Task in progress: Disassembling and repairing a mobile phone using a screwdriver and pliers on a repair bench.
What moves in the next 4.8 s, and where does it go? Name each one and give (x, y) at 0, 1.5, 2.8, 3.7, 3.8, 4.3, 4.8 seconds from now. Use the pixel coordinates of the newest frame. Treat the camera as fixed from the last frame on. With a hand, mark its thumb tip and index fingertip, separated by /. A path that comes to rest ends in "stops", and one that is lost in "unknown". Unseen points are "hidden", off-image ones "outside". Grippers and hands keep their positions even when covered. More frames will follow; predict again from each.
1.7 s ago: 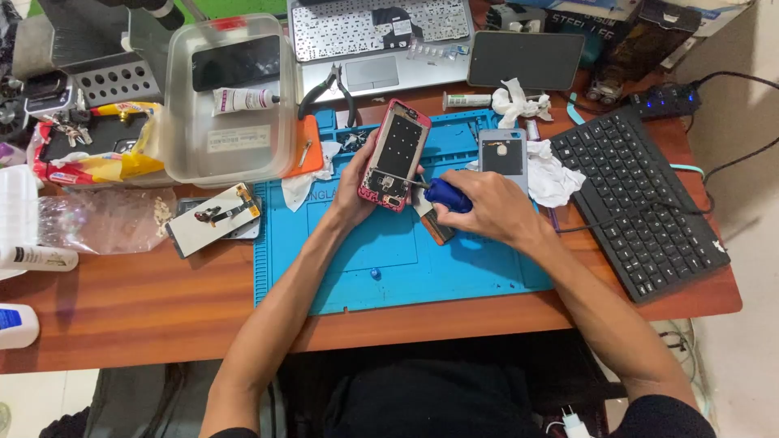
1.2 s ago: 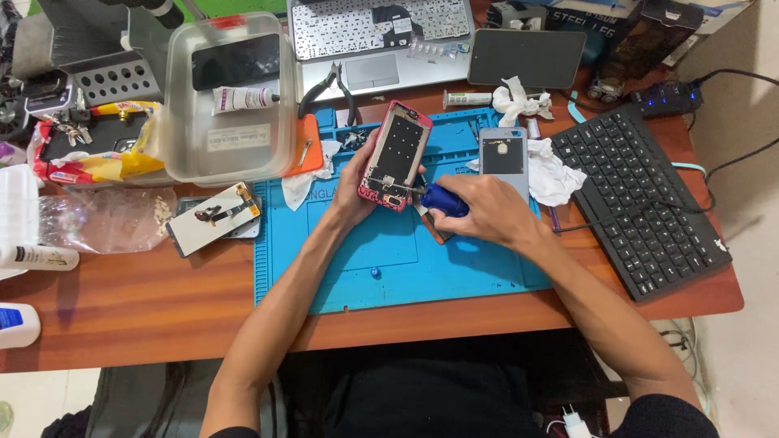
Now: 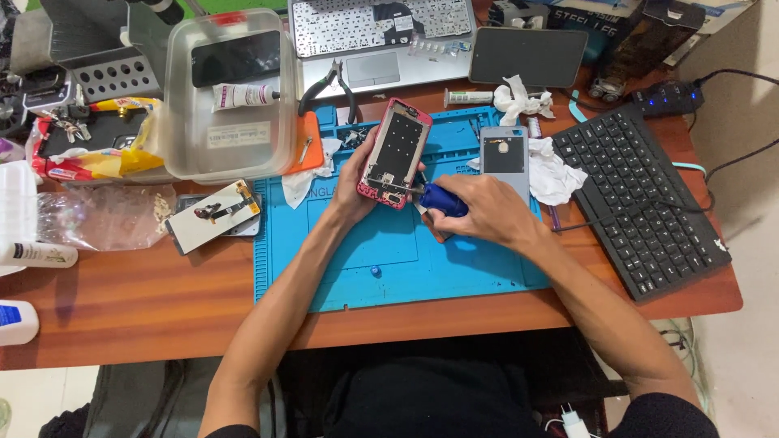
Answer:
red phone frame: (394, 153) (391, 150) (383, 141) stops
left hand: (374, 128)/(408, 126) (370, 126)/(411, 133) (360, 136)/(382, 113) stops

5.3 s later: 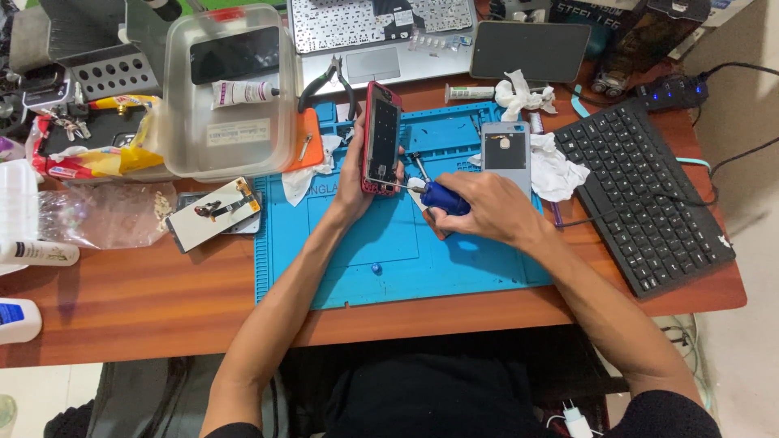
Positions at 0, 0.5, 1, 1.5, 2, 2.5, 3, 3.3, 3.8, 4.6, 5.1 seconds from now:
red phone frame: (382, 137) (380, 138) (381, 138) (381, 138) (380, 139) (381, 138) (379, 138) (377, 138) (374, 135) (357, 131) (357, 131)
left hand: (358, 131)/(378, 105) (356, 130)/(378, 106) (356, 130)/(377, 106) (356, 129)/(379, 106) (356, 131)/(378, 106) (358, 131)/(377, 106) (353, 129)/(379, 109) (349, 127)/(381, 108) (347, 125)/(380, 108) (331, 127)/(334, 101) (330, 128)/(333, 100)

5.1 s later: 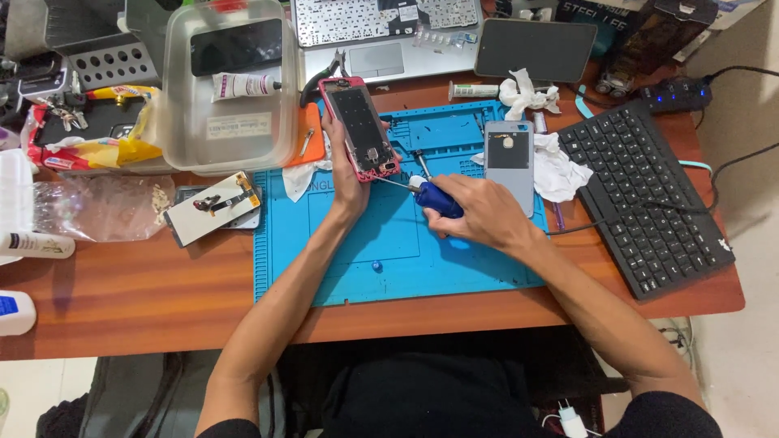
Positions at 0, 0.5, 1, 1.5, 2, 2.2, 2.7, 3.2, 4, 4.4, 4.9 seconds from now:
red phone frame: (360, 128) (361, 127) (370, 128) (366, 116) (362, 114) (359, 109) stops
blue-handled screwdriver: (430, 197) (430, 197) (434, 187) (442, 173) (444, 171) stops
left hand: (333, 124)/(336, 95) (333, 124)/(340, 95) (344, 122)/(359, 97) (384, 142)/(351, 98) (381, 138)/(358, 102) (378, 132)/(355, 100) stops
right hand: (424, 211)/(430, 188) (424, 213)/(428, 187) (428, 205)/(435, 175) (437, 189)/(446, 160) (437, 188)/(450, 162) (439, 185)/(452, 162) (439, 188)/(452, 164) (436, 189)/(450, 168) (439, 186)/(453, 166) stops

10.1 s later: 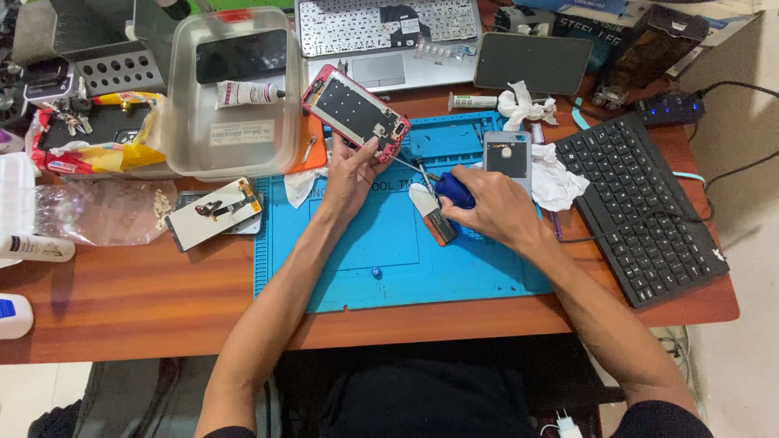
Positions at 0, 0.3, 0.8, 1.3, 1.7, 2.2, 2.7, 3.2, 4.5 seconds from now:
red phone frame: (357, 113) (355, 113) (357, 113) (358, 112) (358, 112) (358, 112) (356, 114) (357, 112) (367, 131)
left hand: (375, 140)/(354, 114) (372, 140)/(351, 113) (375, 140)/(355, 114) (375, 141)/(354, 113) (375, 141)/(354, 113) (373, 141)/(354, 113) (376, 140)/(355, 114) (374, 139)/(354, 113) (375, 139)/(371, 120)
right hand: (438, 198)/(450, 179) (437, 200)/(450, 181) (436, 200)/(450, 181) (437, 201)/(449, 183) (436, 201)/(449, 181) (437, 202)/(448, 183) (435, 205)/(445, 186) (436, 203)/(446, 186) (443, 186)/(460, 164)

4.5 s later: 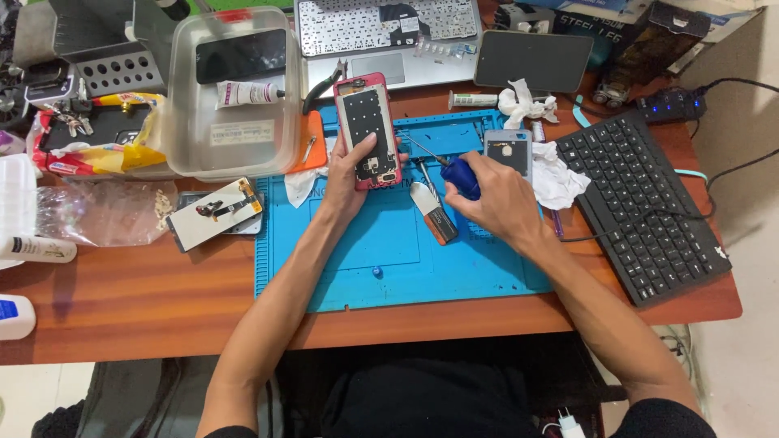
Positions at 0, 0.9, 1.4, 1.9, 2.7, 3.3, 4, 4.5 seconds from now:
red phone frame: (368, 130) (353, 118) (351, 117) (352, 118) (348, 118) (346, 118) (348, 118) (354, 114)
left hand: (375, 138)/(371, 119) (374, 143)/(351, 108) (374, 142)/(350, 111) (373, 143)/(349, 111) (374, 139)/(348, 111) (372, 139)/(347, 111) (376, 138)/(350, 110) (384, 145)/(355, 113)

